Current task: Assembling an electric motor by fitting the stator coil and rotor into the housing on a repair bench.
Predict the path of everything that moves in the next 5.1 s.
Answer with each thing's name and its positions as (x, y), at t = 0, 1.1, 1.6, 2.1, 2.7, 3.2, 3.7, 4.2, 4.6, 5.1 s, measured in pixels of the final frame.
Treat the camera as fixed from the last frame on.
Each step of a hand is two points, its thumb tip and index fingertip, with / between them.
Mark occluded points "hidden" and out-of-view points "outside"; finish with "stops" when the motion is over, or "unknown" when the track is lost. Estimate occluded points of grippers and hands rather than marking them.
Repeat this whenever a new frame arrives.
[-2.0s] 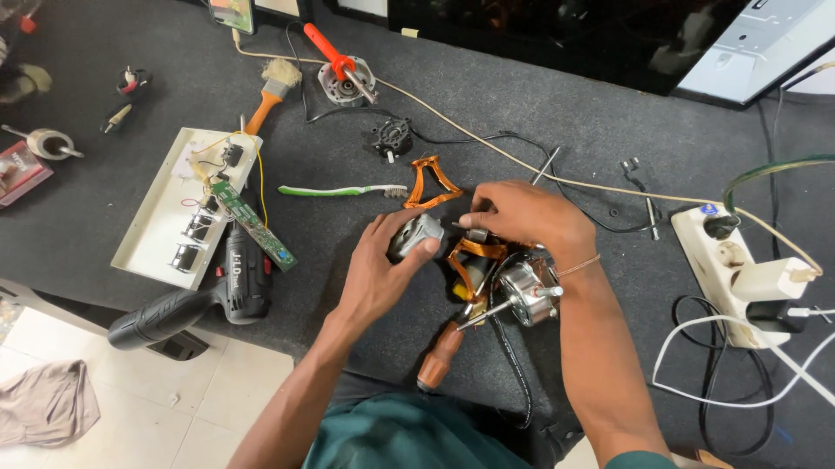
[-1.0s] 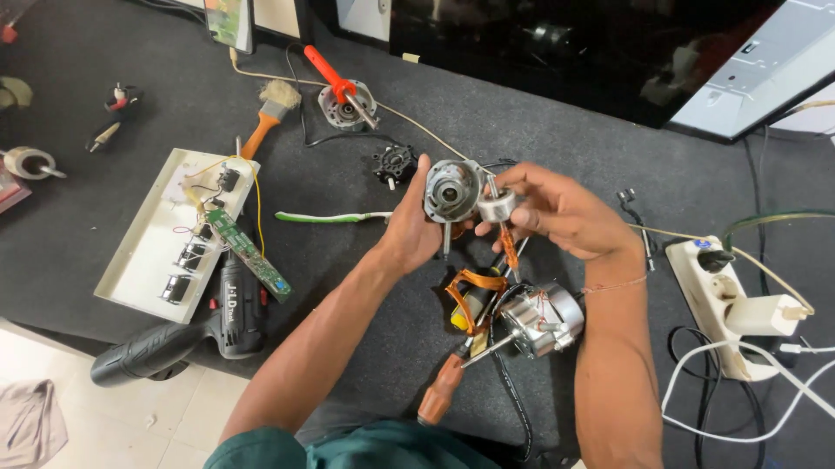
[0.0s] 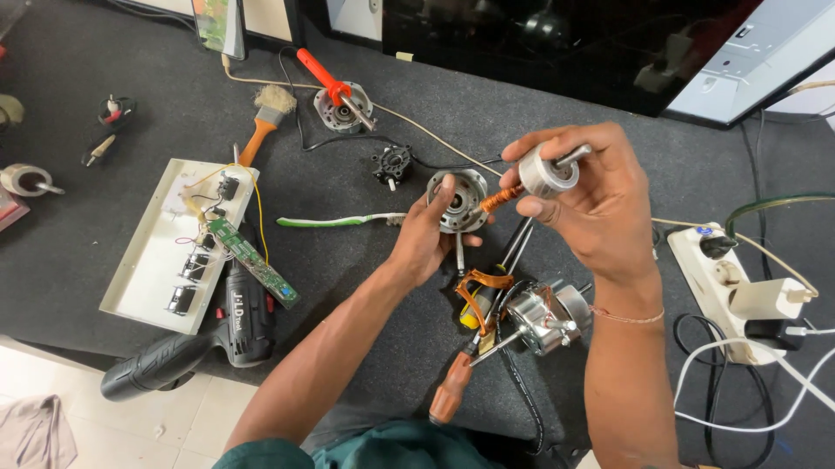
silver motor housing end cap: (457, 202) (458, 215) (461, 216) (460, 217) (463, 211) (467, 212) stops
rotor with copper-wrapped shaft: (547, 172) (480, 189) (486, 185) (483, 191) (499, 179) (501, 182) (527, 171) (550, 171) (554, 163) (536, 207)
left hand: (456, 176)/(471, 190) (442, 176)/(485, 188) (442, 176)/(486, 191) (442, 175)/(491, 189) (463, 202)/(490, 195) (465, 205)/(487, 215) (468, 206)/(472, 211) (466, 210)/(485, 218) (478, 221)/(481, 209) (451, 187)/(498, 207)
right hand: (516, 206)/(547, 154) (458, 210)/(459, 184) (460, 209)/(465, 172) (458, 215)/(462, 180) (471, 202)/(484, 166) (474, 201)/(487, 167) (491, 191)/(520, 156) (509, 189)/(543, 153) (514, 182)/(547, 141) (492, 214)/(493, 198)

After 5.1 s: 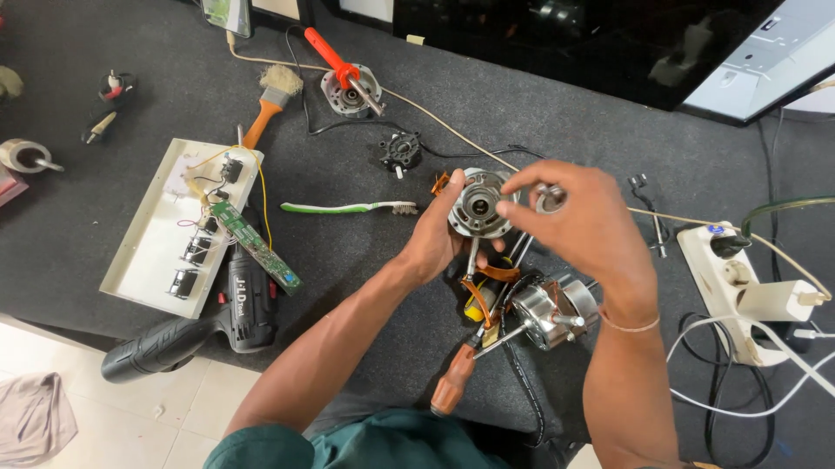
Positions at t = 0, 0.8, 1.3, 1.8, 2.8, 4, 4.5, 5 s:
silver motor housing end cap: (480, 205) (479, 201) (469, 194) (467, 192) (475, 204) (483, 207) stops
rotor with copper-wrapped shaft: (549, 199) (525, 194) (514, 202) (500, 195) (502, 199) (520, 196) stops
left hand: (461, 177)/(507, 198) (457, 176)/(497, 185) (477, 183)/(485, 191) (466, 184)/(491, 186) (475, 196)/(492, 207) (478, 203)/(493, 193) stops
right hand: (503, 206)/(504, 190) (497, 193)/(493, 190) (497, 205)/(483, 199) (488, 196)/(479, 187) (491, 198)/(494, 202) (506, 211)/(492, 202) stops

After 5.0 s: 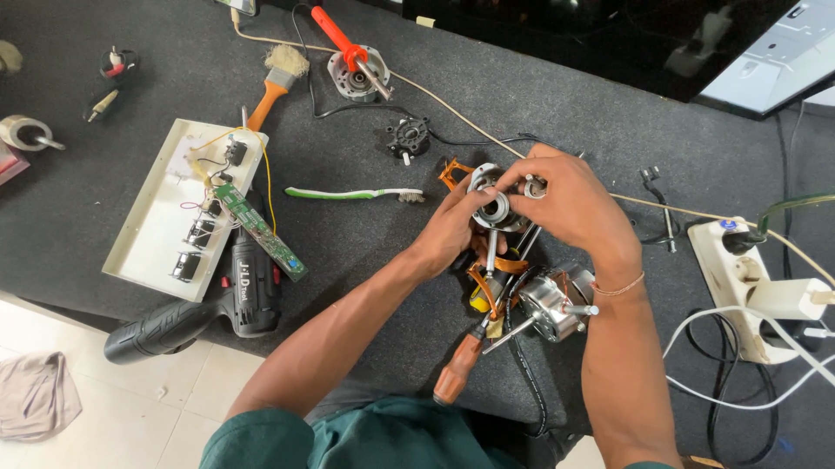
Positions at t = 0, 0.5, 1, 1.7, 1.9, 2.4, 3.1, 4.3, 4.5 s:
rotor with copper-wrapped shaft: (532, 188) (539, 193) (543, 191) (533, 188) (534, 185) (562, 165) (558, 161) stops
left hand: (491, 191)/(501, 178) (492, 187)/(503, 178) (486, 185)/(498, 179) (490, 185)/(502, 180) (489, 187)/(500, 180) (489, 202)/(499, 184) (495, 213)/(506, 188) stops
right hand: (515, 201)/(503, 192) (515, 215)/(498, 179) (500, 219)/(501, 182) (505, 205)/(508, 193) (500, 197)/(503, 184) (573, 111)/(544, 131) (588, 113)/(548, 135) (589, 141)/(539, 138) (582, 144)/(549, 133)

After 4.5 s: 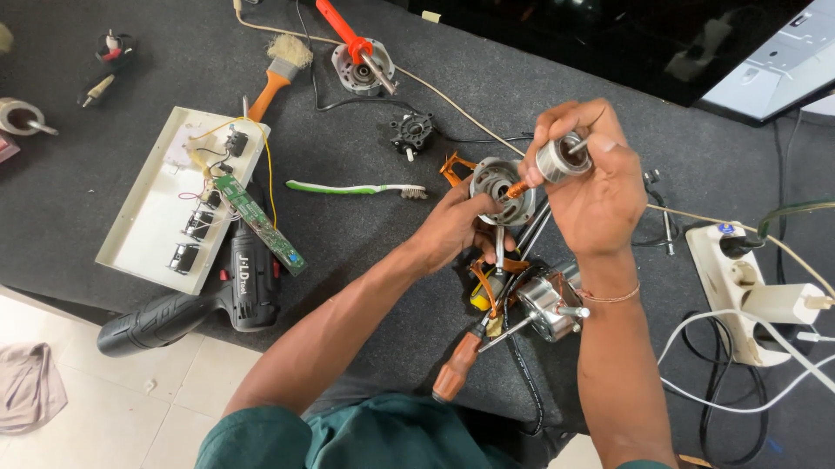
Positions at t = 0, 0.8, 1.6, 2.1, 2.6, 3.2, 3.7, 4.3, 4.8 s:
silver motor housing end cap: (502, 191) (509, 193) (508, 193) (504, 187) (486, 172) (492, 177) (487, 175) (486, 176) (501, 185)
rotor with copper-wrapped shaft: (562, 158) (579, 155) (561, 169) (570, 157) (573, 117) (593, 112) (525, 170) (524, 204) (520, 207)
left hand: (500, 208)/(511, 187) (517, 220)/(522, 188) (516, 219)/(522, 188) (515, 214)/(514, 168) (491, 175)/(490, 169) (492, 170)/(505, 179) (493, 188)/(499, 174) (484, 163)/(506, 180) (498, 175)/(518, 181)
right hand: (593, 143)/(560, 131) (613, 134)/(596, 140) (586, 155)/(567, 165) (600, 144)/(581, 157) (561, 133)/(583, 112) (587, 128)/(604, 98) (521, 190)/(516, 149) (532, 220)/(517, 184) (531, 217)/(517, 186)

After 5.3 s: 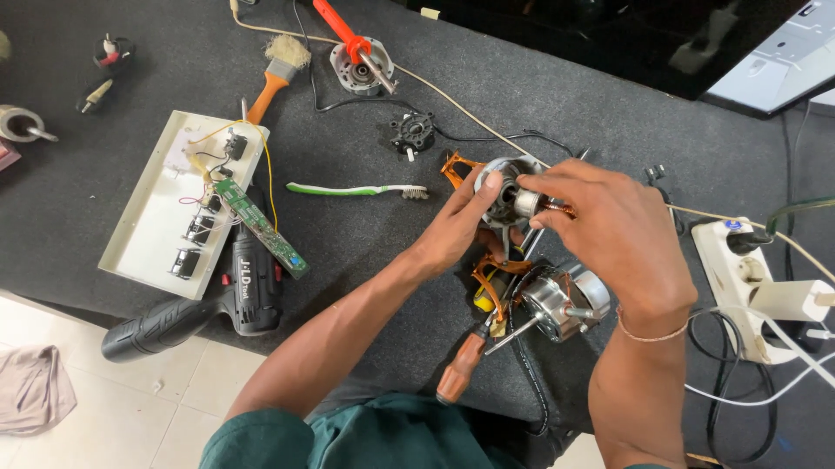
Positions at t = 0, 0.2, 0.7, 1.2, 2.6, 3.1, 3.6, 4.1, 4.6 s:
silver motor housing end cap: (505, 189) (506, 190) (503, 182) (476, 156) (490, 173) (474, 158) (488, 181) (483, 201) (482, 201)
rotor with copper-wrapped shaft: (527, 202) (528, 199) (529, 192) (508, 160) (523, 184) (538, 187) (530, 193) (525, 199) (527, 205)
left hand: (497, 179)/(518, 167) (494, 186)/(486, 160) (502, 180)/(486, 158) (495, 175)/(480, 152) (501, 175)/(502, 164) (466, 147)/(475, 134) (495, 185)/(489, 172) (493, 198)/(479, 178) (487, 207)/(466, 191)
right hand: (538, 217)/(523, 181) (540, 211)/(526, 178) (539, 203)/(525, 179) (511, 178)/(521, 154) (538, 199)/(525, 161) (554, 198)/(544, 160) (541, 206)/(533, 171) (505, 213)/(508, 191) (515, 208)/(510, 196)

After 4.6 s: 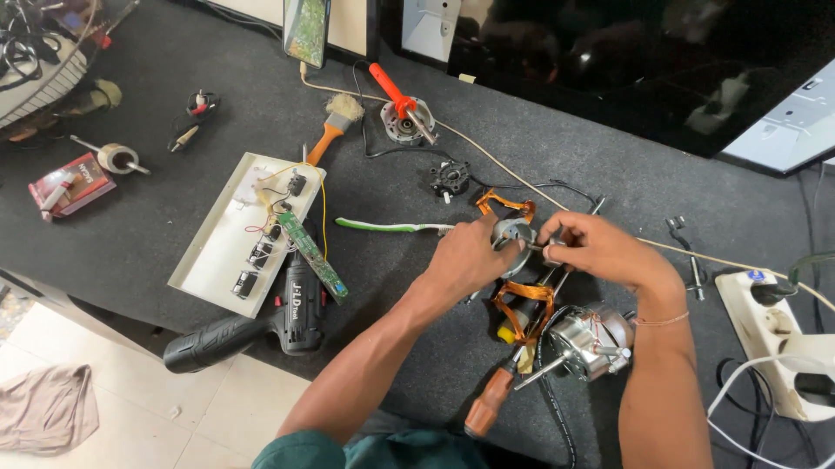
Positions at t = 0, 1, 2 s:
silver motor housing end cap: (513, 244) (516, 222) (516, 230)
rotor with copper-wrapped shaft: (556, 249) (562, 242) (579, 225)
left hand: (518, 250)/(498, 234) (517, 225)/(506, 210) (516, 222)/(519, 219)
right hand: (545, 251)/(539, 241) (562, 222)/(556, 236) (592, 198)/(562, 212)

